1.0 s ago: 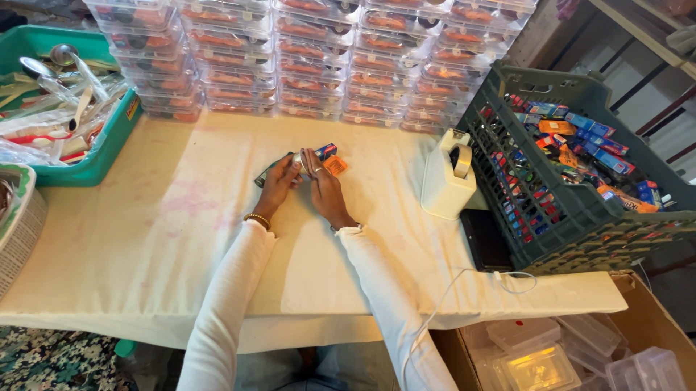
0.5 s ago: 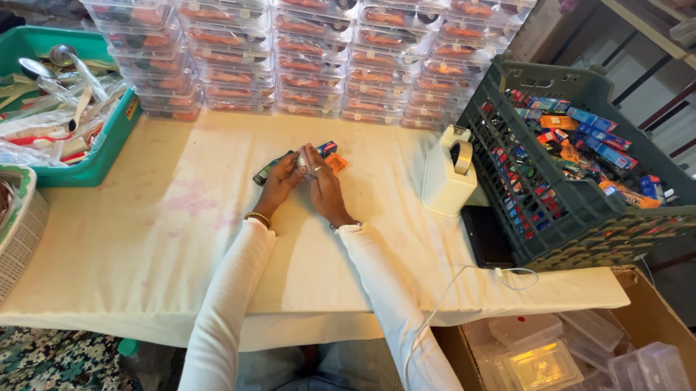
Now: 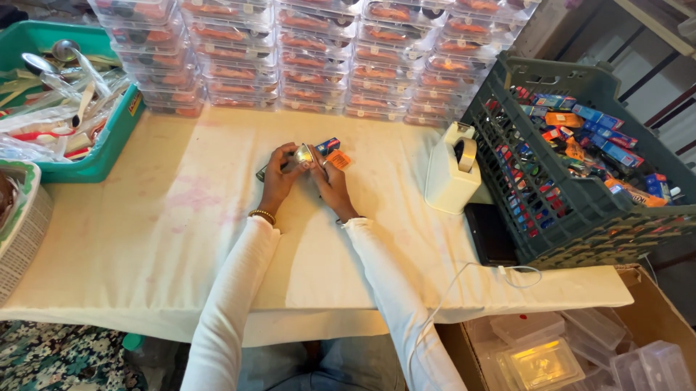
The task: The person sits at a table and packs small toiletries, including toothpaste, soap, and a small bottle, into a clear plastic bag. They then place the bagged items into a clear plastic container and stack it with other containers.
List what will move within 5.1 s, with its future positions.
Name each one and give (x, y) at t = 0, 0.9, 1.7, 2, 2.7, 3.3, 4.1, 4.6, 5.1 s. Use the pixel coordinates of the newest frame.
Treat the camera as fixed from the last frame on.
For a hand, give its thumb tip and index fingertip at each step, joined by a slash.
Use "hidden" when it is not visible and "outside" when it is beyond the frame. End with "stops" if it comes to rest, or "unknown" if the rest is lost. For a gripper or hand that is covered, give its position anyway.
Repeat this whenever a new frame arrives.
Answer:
small shiny gold-and-white container: (303, 155) hidden (313, 160) (291, 158) (309, 160) (308, 160) (308, 159) (306, 166) (317, 165)
left hand: (307, 164)/(297, 147) (304, 170)/(306, 152) (315, 171)/(313, 148) (304, 172)/(293, 145) (312, 172)/(308, 149) (309, 171)/(302, 154) (309, 172)/(308, 149) (312, 176)/(310, 155) (313, 175)/(314, 154)
right hand: (312, 166)/(312, 147) (298, 176)/(292, 154) (328, 157)/(327, 145) (303, 170)/(303, 147) (324, 157)/(317, 155) (306, 163)/(305, 142) (320, 158)/(317, 155) (311, 162)/(315, 146) (314, 161)/(319, 143)

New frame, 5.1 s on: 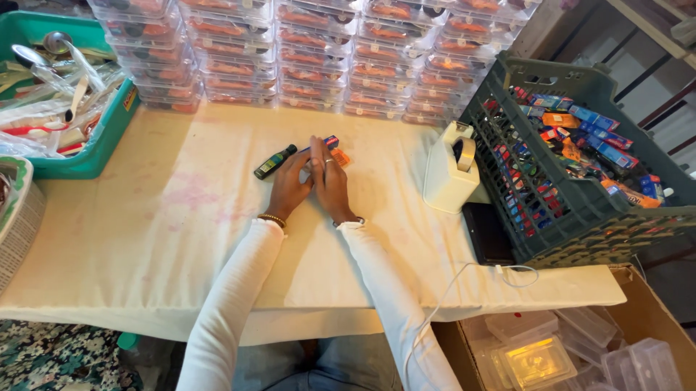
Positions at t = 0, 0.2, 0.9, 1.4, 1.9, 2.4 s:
left hand: (312, 174)/(313, 153) (321, 176)/(322, 151) (304, 169)/(315, 163) (302, 166)/(311, 163) (307, 158)/(312, 146) (314, 168)/(319, 148)
right hand: (314, 160)/(318, 142) (337, 155)/(323, 173) (303, 167)/(305, 142) (305, 164)/(301, 145) (310, 161)/(312, 137) (323, 156)/(326, 130)

